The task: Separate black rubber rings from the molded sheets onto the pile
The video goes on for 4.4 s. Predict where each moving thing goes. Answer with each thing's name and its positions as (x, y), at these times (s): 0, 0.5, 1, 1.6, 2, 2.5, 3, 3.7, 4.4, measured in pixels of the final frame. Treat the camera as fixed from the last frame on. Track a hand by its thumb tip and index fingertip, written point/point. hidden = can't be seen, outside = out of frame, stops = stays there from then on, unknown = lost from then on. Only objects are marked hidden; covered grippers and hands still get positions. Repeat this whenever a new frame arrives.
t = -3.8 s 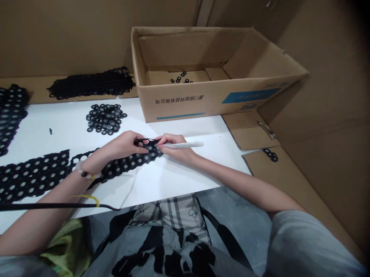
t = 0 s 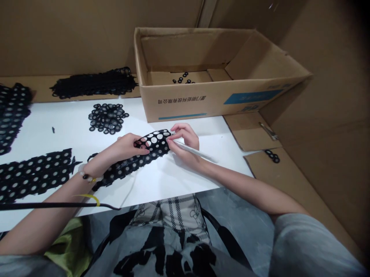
black perforated rubber sheet: (132, 161) (133, 162) (135, 162) (136, 160) (138, 160) (139, 159) (143, 157) (146, 155) (147, 154)
white pen-shaped craft knife: (193, 151) (187, 147) (182, 151) (192, 150) (183, 151) (179, 153) (187, 151) (184, 148) (182, 151)
right hand: (168, 140)/(170, 144) (162, 146)/(163, 147) (161, 148)/(162, 150) (166, 145)/(168, 146) (161, 151)/(161, 152) (160, 150)/(160, 152) (163, 149)/(164, 150) (160, 149)/(162, 150) (160, 149)/(161, 151)

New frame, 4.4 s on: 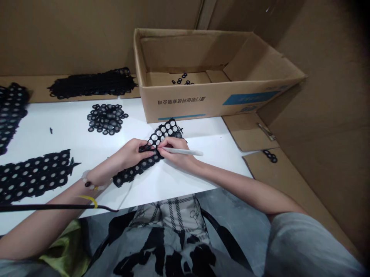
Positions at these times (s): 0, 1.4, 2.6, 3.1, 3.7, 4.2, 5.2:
black perforated rubber sheet: (147, 155) (152, 149) (155, 148) (155, 148) (162, 144) (164, 140) (167, 138)
white pen-shaped craft knife: (182, 152) (187, 146) (185, 150) stops
left hand: (157, 152)/(154, 153) (156, 150)/(151, 152) (154, 155)/(150, 152) (154, 154)/(151, 152) (151, 155)/(141, 153) (155, 153)/(151, 150) (158, 150)/(154, 146)

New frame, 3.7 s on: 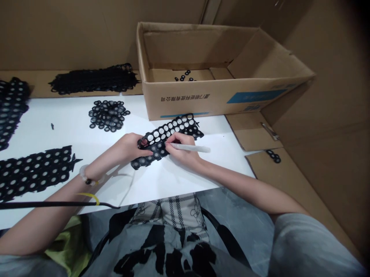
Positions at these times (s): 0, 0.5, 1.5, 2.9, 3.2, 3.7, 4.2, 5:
black perforated rubber sheet: (164, 142) (166, 138) (169, 136) (169, 136) (170, 136) (173, 135) stops
left hand: (153, 153)/(143, 151) (157, 151)/(153, 148) (160, 147)/(156, 143) (154, 151)/(151, 147) (156, 151)/(152, 149) (148, 150)/(138, 150) (153, 147)/(145, 146) (147, 148)/(143, 146)
right hand: (169, 144)/(169, 147) (163, 146)/(164, 147) (164, 145)/(165, 148) (159, 145)/(161, 147) (159, 146)/(160, 149) (164, 143)/(165, 146) (159, 142)/(161, 144) (161, 141)/(163, 142)

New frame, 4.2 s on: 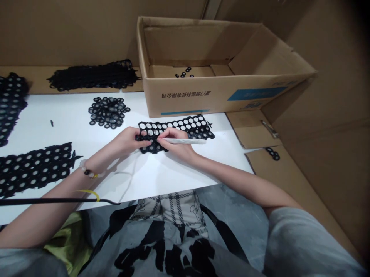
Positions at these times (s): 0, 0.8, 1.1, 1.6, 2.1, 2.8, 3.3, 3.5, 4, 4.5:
white pen-shaped craft knife: (184, 141) (187, 140) (174, 139) (175, 142) (174, 145) (173, 142) (172, 145) (175, 140) (179, 143) (176, 145)
left hand: (153, 144)/(145, 143) (147, 145)/(143, 143) (145, 149)/(134, 147) (147, 148)/(139, 147) (147, 149)/(142, 148) (147, 146)/(141, 145) (147, 146)/(137, 147) (148, 148)/(139, 148) (147, 153)/(138, 151) (146, 153)/(138, 152)
right hand: (159, 139)/(161, 141) (162, 138)/(163, 139) (153, 142)/(154, 144) (151, 143)/(152, 146) (151, 142)/(153, 146) (151, 141)/(153, 143) (150, 143)/(151, 146) (151, 142)/(153, 143) (152, 145)/(156, 144) (151, 149)/(154, 150)

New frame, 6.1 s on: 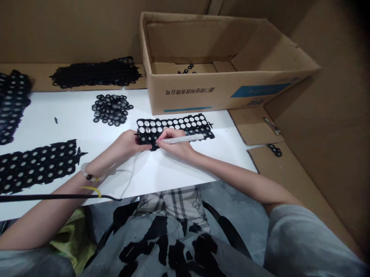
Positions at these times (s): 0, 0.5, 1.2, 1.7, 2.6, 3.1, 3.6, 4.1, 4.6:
black perforated rubber sheet: (175, 130) (174, 131) (173, 130) (172, 130) (171, 130) (170, 130) (170, 130) (170, 131) (165, 130)
left hand: (153, 147)/(147, 146) (154, 147)/(149, 143) (152, 146)/(148, 143) (151, 147)/(148, 143) (147, 146)/(145, 144) (153, 146)/(147, 143) (154, 144)/(147, 142) (156, 146)/(153, 140) (154, 142)/(149, 135)

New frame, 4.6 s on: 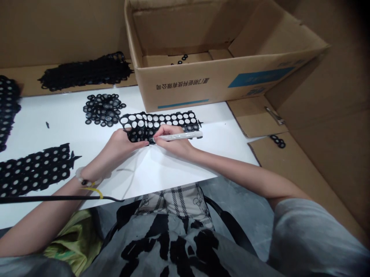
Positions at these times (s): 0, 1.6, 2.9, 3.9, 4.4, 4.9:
black perforated rubber sheet: (160, 128) (150, 130) (148, 136) stops
left hand: (148, 141)/(143, 134) (127, 120)/(129, 129) (146, 147)/(137, 147) (140, 148)/(135, 148) (148, 145)/(138, 146) (148, 145)/(137, 145)

